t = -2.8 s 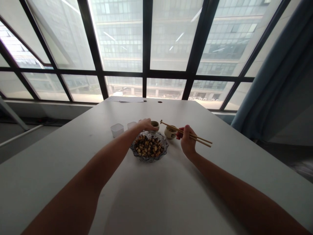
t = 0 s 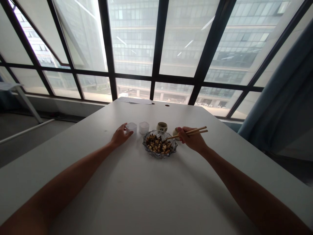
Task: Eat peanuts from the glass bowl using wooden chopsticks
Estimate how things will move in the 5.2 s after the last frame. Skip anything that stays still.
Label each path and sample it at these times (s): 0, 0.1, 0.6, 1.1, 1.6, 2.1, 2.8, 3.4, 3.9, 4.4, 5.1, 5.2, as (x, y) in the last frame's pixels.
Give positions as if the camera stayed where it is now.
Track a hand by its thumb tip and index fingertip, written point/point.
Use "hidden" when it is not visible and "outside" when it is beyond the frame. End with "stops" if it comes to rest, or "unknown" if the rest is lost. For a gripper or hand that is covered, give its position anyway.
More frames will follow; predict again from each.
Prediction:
pair of wooden chopsticks: (187, 134) (187, 133) (188, 133) (186, 141) (190, 143) (190, 143) (179, 127) (179, 133) (181, 133) (175, 121) (176, 120) (177, 120)
right hand: (177, 128)/(179, 137) (178, 127)/(180, 136) (181, 127)/(179, 134) (181, 135)/(178, 140) (191, 134)/(185, 140) (188, 135)/(183, 140) (172, 122)/(174, 128) (168, 130)/(173, 139) (171, 128)/(176, 139) (164, 119)/(171, 127) (167, 116)/(172, 124) (168, 115)/(173, 124)

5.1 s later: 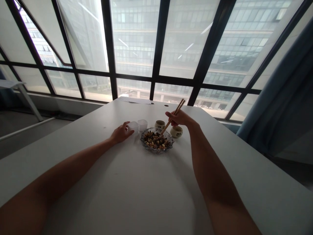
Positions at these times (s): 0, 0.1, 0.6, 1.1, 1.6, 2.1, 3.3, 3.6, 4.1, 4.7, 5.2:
pair of wooden chopsticks: (173, 117) (174, 117) (173, 119) (174, 118) (183, 115) (175, 112) (169, 116) (170, 119) (166, 124) (167, 122) (167, 120)
right hand: (164, 113)/(170, 121) (165, 112)/(171, 121) (163, 118)/(168, 123) (166, 114)/(170, 122) (182, 105)/(180, 115) (173, 101)/(171, 112) (157, 113)/(165, 122) (159, 119)/(167, 125) (156, 123)/(164, 129) (157, 122)/(163, 128) (156, 119)/(162, 126)

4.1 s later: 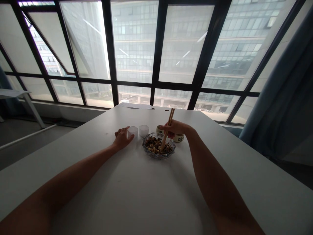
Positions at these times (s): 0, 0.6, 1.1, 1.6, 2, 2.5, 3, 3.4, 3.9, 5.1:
pair of wooden chopsticks: (167, 129) (168, 128) (168, 125) (168, 125) (168, 126) (173, 123) (171, 125) (171, 125) (172, 123) (180, 116)
right hand: (158, 129)/(166, 134) (158, 127)/(164, 134) (157, 124)/(163, 131) (158, 124)/(164, 131) (158, 126)/(165, 132) (164, 119)/(169, 127) (162, 123)/(167, 130) (162, 122)/(168, 130) (163, 120)/(168, 128) (168, 113)/(172, 121)

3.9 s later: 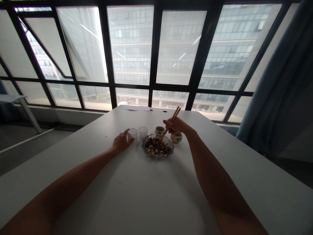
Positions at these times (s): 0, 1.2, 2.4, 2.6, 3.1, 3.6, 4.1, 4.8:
pair of wooden chopsticks: (170, 124) (177, 117) (181, 117) (182, 116) (186, 114) (181, 118) (174, 128) (172, 128)
green ceramic teacup: (159, 131) (159, 131) (161, 131) (162, 131) (166, 125) (162, 131) stops
left hand: (133, 139)/(129, 129) (132, 139)/(128, 128) (164, 134)/(158, 127) (165, 135)/(160, 129) (167, 131)/(165, 117) (165, 136)/(161, 127) (145, 131)/(142, 125) (133, 136)/(127, 126)
right hand: (162, 122)/(166, 129) (166, 115)/(170, 122) (171, 114)/(176, 122) (172, 113)/(177, 121) (175, 109)/(178, 118) (171, 113)/(176, 123) (164, 129)/(170, 135) (162, 128)/(169, 134)

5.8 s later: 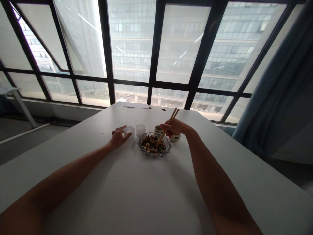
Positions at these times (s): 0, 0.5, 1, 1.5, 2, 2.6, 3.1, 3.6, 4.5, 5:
pair of wooden chopsticks: (168, 126) (168, 126) (168, 127) (167, 125) (167, 126) (166, 127) (169, 122) (172, 120) (173, 119) (174, 118)
right hand: (158, 127)/(165, 132) (158, 127)/(165, 133) (158, 126)/(165, 132) (157, 125)/(164, 131) (157, 124)/(164, 131) (156, 127)/(162, 133) (160, 119)/(164, 127) (163, 114)/(167, 123) stops

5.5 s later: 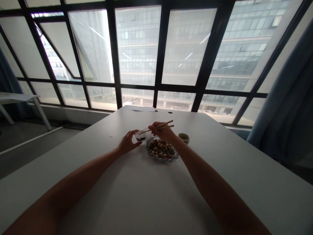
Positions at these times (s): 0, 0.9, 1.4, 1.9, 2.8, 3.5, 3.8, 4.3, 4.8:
pair of wooden chopsticks: (156, 127) (174, 130) (174, 132) (170, 129) (174, 130) (182, 121) (182, 121) (183, 121) (185, 120)
left hand: (141, 142)/(139, 131) (139, 139)/(135, 131) (140, 139)/(135, 131) (140, 139)/(135, 131) (140, 139)/(136, 131) (139, 141)/(138, 131) (140, 141)/(138, 131) (137, 136)/(131, 129) (150, 133)/(147, 124)
right hand: (148, 125)/(152, 131) (164, 129)/(170, 135) (163, 133)/(172, 138) (159, 133)/(165, 138) (164, 129)/(171, 136) (175, 114)/(177, 122) (175, 115)/(177, 124) (174, 116)/(177, 124) (173, 118)/(177, 127)

